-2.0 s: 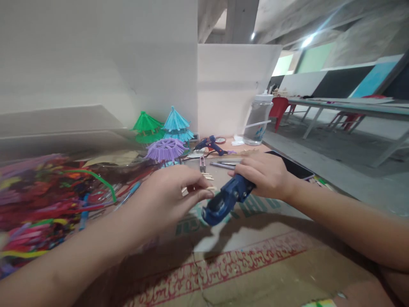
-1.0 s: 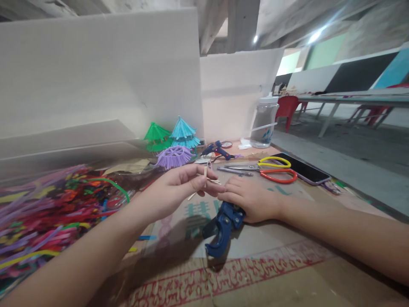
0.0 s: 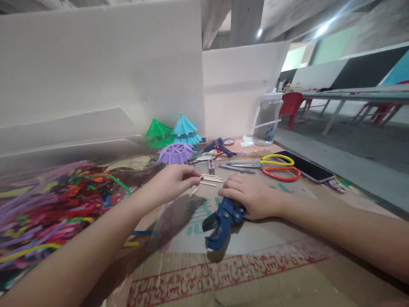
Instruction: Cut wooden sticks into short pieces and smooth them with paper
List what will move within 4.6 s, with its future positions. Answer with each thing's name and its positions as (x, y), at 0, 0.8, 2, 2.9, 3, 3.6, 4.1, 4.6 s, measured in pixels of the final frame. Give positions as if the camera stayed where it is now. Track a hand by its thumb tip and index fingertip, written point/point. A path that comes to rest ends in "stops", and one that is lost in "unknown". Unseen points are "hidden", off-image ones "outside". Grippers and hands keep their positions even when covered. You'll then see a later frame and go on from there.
blue pipe cutter: (226, 220) (223, 210) (239, 177) (236, 181) (233, 173) (239, 157) (235, 159) (231, 165)
short wooden stick: (201, 177) (211, 173) hidden hidden hidden hidden hidden hidden
wooden stick: (208, 183) (208, 183) (208, 183) (208, 183) (208, 183) (208, 183) (201, 148) (208, 153)
left hand: (201, 179)/(202, 182) (218, 180)/(209, 181) (211, 184)/(217, 190) (207, 182)/(210, 191) (200, 182)/(199, 187) (197, 191)/(199, 189) (195, 165)/(193, 169) (205, 171)/(203, 174)
right hand: (231, 206)/(218, 197) (234, 201)/(217, 188) (249, 169)/(238, 153) (246, 175)/(234, 162) (239, 179)/(229, 164) (235, 175)/(222, 167) (228, 182)/(227, 175) (226, 191)/(224, 181)

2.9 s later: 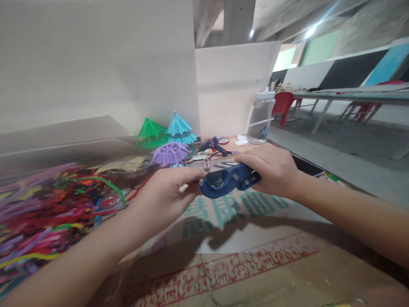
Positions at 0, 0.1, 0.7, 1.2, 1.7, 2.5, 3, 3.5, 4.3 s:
blue pipe cutter: (231, 179) (229, 172) (234, 155) (230, 157) (226, 164) (233, 160) (230, 190) (229, 212) (238, 227)
wooden stick: (203, 183) (203, 183) (203, 183) (196, 147) (202, 152) (189, 162) (191, 193) (228, 225) (246, 255)
left hand: (202, 182)/(206, 190) (195, 181)/(195, 187) (193, 191)/(194, 188) (190, 164)/(188, 168) (200, 170)/(198, 174) (202, 184)/(196, 183) (198, 213)/(194, 205) (195, 228)/(204, 237) (197, 245)/(205, 262)
right hand: (241, 173)/(229, 161) (234, 177)/(224, 162) (230, 173)/(218, 165) (224, 181)/(222, 173) (222, 189)/(219, 179) (228, 194)/(221, 178) (230, 216)/(223, 194) (243, 214)/(229, 193) (242, 222)/(237, 194)

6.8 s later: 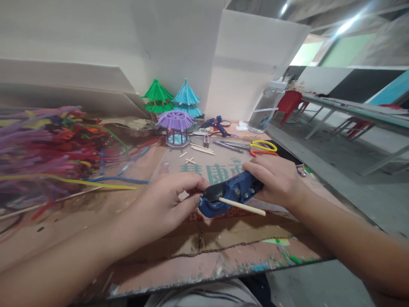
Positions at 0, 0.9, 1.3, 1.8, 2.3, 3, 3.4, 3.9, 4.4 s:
blue pipe cutter: (231, 193) (221, 196) (218, 190) (214, 192) (213, 191) (217, 190) (219, 190) (231, 178) (263, 86)
wooden stick: (201, 147) (201, 147) (201, 147) (201, 147) (197, 147) (187, 146) (185, 155) (181, 158) (218, 149)
left hand: (200, 194)/(209, 206) (207, 175)/(201, 177) (191, 162)/(188, 164) (196, 144)/(197, 145) (202, 155)/(201, 147) (191, 147)/(181, 150) (198, 154)/(182, 154) (185, 138)/(188, 137) (224, 156)/(229, 117)
right hand: (238, 183)/(240, 172) (232, 178)/(227, 174) (230, 184)/(221, 174) (229, 185)/(220, 174) (228, 185)/(219, 174) (229, 184)/(220, 173) (229, 184)/(220, 173) (225, 184)/(225, 173) (219, 139)/(223, 135)

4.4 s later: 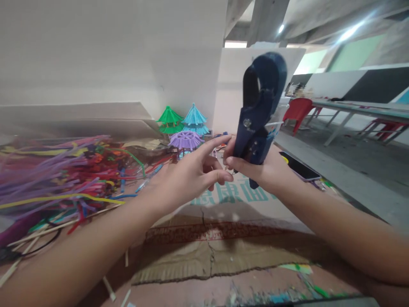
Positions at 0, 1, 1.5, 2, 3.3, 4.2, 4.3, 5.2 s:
blue pipe cutter: (258, 115) (282, 108) (248, 138) (231, 148) (241, 163) (244, 173) (244, 173) (237, 166)
wooden stick: (224, 169) (225, 184) (217, 159) (208, 132) (249, 174) (255, 188) (255, 188) (245, 169)
left hand: (230, 176)/(232, 139) (226, 181)/(235, 180) (212, 148)/(216, 151) (213, 145)/(213, 146) (206, 164)/(215, 180) (216, 172)/(221, 185) (216, 171)/(222, 185) (209, 168)/(221, 177)
right hand: (224, 160)/(228, 156) (236, 158)/(238, 149) (235, 156)/(235, 140) (245, 156)/(235, 137) (247, 156)/(244, 134) (251, 149)/(250, 143) (251, 150)/(250, 143) (247, 159)/(245, 152)

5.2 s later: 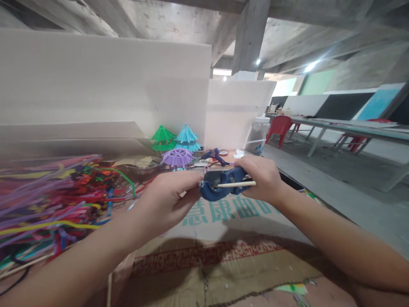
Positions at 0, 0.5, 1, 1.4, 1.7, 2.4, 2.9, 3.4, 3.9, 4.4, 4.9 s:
blue pipe cutter: (226, 182) (223, 180) (225, 181) (225, 181) (223, 185) (221, 194) (223, 166) (221, 167) (222, 166) (222, 172) (217, 185)
wooden stick: (235, 184) (231, 182) (235, 187) (232, 183) (243, 221) (333, 299) stops
wooden stick: (203, 183) (203, 183) (203, 183) (203, 183) (203, 183) (203, 183) (203, 183) (203, 183) (202, 179) (201, 173) (205, 169)
left hand: (199, 187)/(210, 195) (199, 185)/(208, 195) (199, 186)/(208, 197) (198, 185)/(207, 195) (198, 181)/(209, 185) (192, 183)/(191, 186) (196, 179)/(196, 176) (202, 186)/(201, 179) (195, 180)/(198, 179) (199, 176)/(201, 177) (206, 186)/(209, 171)
right hand: (235, 176)/(233, 170) (236, 175)/(231, 170) (237, 178)/(230, 167) (236, 176)/(230, 171) (235, 174)/(231, 173) (224, 190)/(223, 180) (227, 175)/(226, 166) (227, 177)/(224, 166) (227, 176)/(225, 165) (225, 179)/(222, 168) (223, 188)/(218, 175)

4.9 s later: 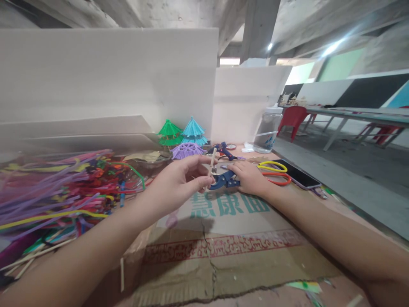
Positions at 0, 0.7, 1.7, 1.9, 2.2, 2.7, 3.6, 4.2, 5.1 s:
blue pipe cutter: (225, 180) (226, 173) (232, 162) (229, 163) (227, 172) (231, 178) (233, 182) (235, 185) (238, 188)
wooden stick: (212, 163) (222, 177) (216, 153) (219, 160) (231, 178) (238, 186) (242, 192) (246, 197) (248, 201)
left hand: (213, 180)/(216, 165) (212, 178)/(211, 178) (200, 163)/(202, 167) (200, 165)/(207, 169) (199, 176)/(212, 180) (199, 183)/(210, 192) (197, 188)/(212, 193) (202, 193)/(221, 194) (206, 194)/(231, 193)
right hand: (231, 183)/(225, 170) (236, 179)/(228, 167) (238, 166)/(233, 147) (238, 166)/(231, 147) (237, 170)/(230, 151) (238, 169)/(234, 151) (239, 170)/(236, 152) (241, 169)/(235, 156) (242, 169)/(236, 159)

